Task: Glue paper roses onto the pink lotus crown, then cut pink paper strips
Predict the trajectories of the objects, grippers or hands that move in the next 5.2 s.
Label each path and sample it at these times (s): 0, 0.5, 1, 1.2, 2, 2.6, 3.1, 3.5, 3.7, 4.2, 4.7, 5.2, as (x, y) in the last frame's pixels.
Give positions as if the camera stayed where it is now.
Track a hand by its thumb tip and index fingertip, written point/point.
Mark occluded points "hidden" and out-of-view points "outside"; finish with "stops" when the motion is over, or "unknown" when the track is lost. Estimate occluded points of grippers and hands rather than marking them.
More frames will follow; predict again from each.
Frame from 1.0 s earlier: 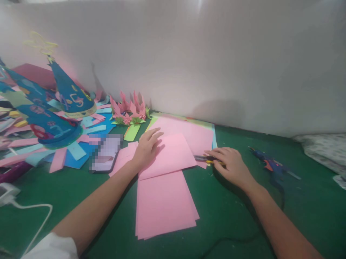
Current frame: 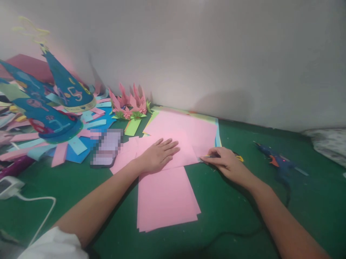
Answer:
yellow and black utility knife: (214, 156) (215, 156) (216, 158) (216, 160) (209, 161) (205, 162) (204, 162) (201, 163) (196, 162) (192, 166) (187, 167) (203, 163)
right hand: (213, 160)/(200, 159) (212, 159)/(200, 160) (214, 162)/(202, 162) (216, 163)/(204, 162) (207, 166)/(197, 164) (206, 167)/(195, 166) (203, 166)/(191, 166) (199, 166)/(188, 167) (197, 167)/(186, 168) (194, 169)/(183, 169) (189, 170)/(179, 170) (201, 168)/(190, 168)

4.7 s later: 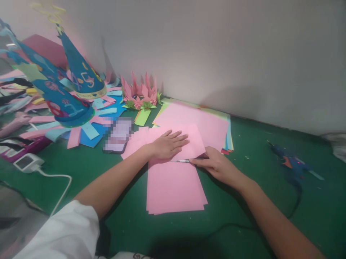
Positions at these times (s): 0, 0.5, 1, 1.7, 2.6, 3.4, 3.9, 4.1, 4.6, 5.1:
yellow and black utility knife: (197, 160) (215, 157) (200, 160) (194, 160) (186, 162) (218, 138) (227, 129) stops
folded pink paper sheet: (180, 145) (183, 147) (183, 148) (181, 148) (180, 148) (184, 148) (182, 148) (179, 151) (173, 162) (178, 173)
large pink paper sheet: (197, 124) (197, 124) (197, 124) (197, 124) (197, 124) (197, 124) (197, 124) (197, 124) (197, 124) (193, 117)
right hand: (199, 163)/(189, 162) (211, 162)/(200, 161) (199, 165)/(189, 164) (193, 166)/(184, 165) (184, 167)/(177, 166) (220, 142)/(211, 138) (211, 140)/(206, 133) (206, 148)/(205, 135) (206, 150)/(200, 139) (207, 140)/(203, 132)

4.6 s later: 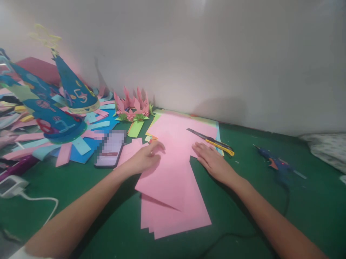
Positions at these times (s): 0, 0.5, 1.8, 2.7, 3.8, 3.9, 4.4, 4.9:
folded pink paper sheet: (167, 173) (172, 184) (173, 188) (190, 179) (188, 176) (188, 174) (189, 176) (188, 177)
left hand: (158, 156)/(165, 151) (167, 175)/(168, 178) (177, 159)/(179, 142) (172, 148)/(170, 145) (169, 147)/(169, 138) (173, 148)/(170, 138) (178, 149)/(169, 147) (180, 153)/(174, 149)
right hand: (198, 158)/(192, 147) (198, 148)/(194, 140) (188, 162)/(186, 152) (205, 150)/(201, 147) (207, 151)/(205, 149) (207, 150)/(206, 150) (202, 156)/(201, 156) (180, 174)/(177, 173)

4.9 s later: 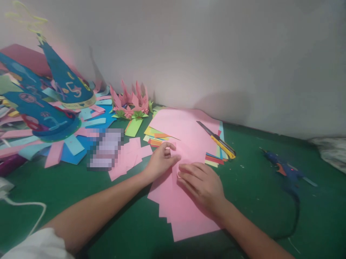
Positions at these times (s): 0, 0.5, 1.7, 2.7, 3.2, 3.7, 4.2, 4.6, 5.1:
folded pink paper sheet: (189, 183) (194, 176) (198, 190) (198, 196) (197, 196) (197, 196) (197, 195) (197, 195) (195, 186)
left hand: (181, 156)/(175, 151) (187, 159)/(177, 139) (189, 173)/(181, 163) (189, 180)/(181, 169) (186, 180)/(180, 170) (186, 181)/(181, 173) (186, 180)/(183, 175) (186, 180)/(183, 175) (184, 173)/(177, 164)
right hand: (181, 180)/(177, 178) (191, 168)/(192, 175) (198, 158)/(194, 161) (200, 155)/(200, 160) (199, 158)/(203, 163) (200, 157)/(201, 162) (201, 156)/(202, 162) (201, 155)/(201, 160) (196, 163)/(194, 157)

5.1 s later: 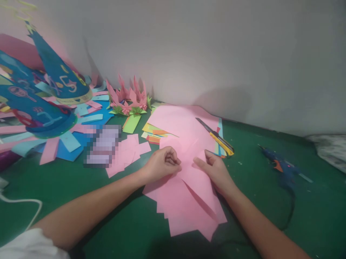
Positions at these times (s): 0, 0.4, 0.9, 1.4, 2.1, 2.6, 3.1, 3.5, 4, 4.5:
folded pink paper sheet: (192, 183) (192, 182) (191, 192) (192, 195) (192, 195) (191, 196) (192, 194) (185, 182) stops
left hand: (182, 170)/(175, 161) (181, 168)/(176, 161) (177, 172)/(187, 168) (176, 176)/(193, 170) (175, 181)/(195, 169) (174, 183)/(196, 166) (173, 179)/(194, 161) (167, 165)/(181, 146) (166, 166)/(177, 155) (168, 169)/(175, 155)
right hand: (194, 159)/(192, 153) (192, 162)/(190, 154) (199, 152)/(197, 144) (201, 151)/(198, 153) (199, 151)/(195, 154) (199, 152)/(197, 153) (199, 151)/(196, 147) (189, 161)/(182, 151) (187, 163)/(177, 153) (187, 164)/(177, 153)

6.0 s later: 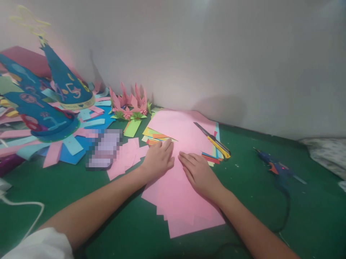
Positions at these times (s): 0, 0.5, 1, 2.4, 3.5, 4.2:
folded pink paper sheet: (181, 185) (182, 184) (181, 181) (184, 182) (187, 181) (178, 175)
left hand: (174, 156)/(174, 146) (174, 158)/(182, 154) (181, 157)/(183, 157) (186, 167)/(190, 166) (179, 156)/(179, 159) (173, 163)/(176, 169)
right hand: (185, 166)/(178, 157) (188, 168)/(181, 162) (193, 175)/(183, 168) (202, 183)/(204, 192) (204, 177)/(198, 167) (199, 179)/(189, 181)

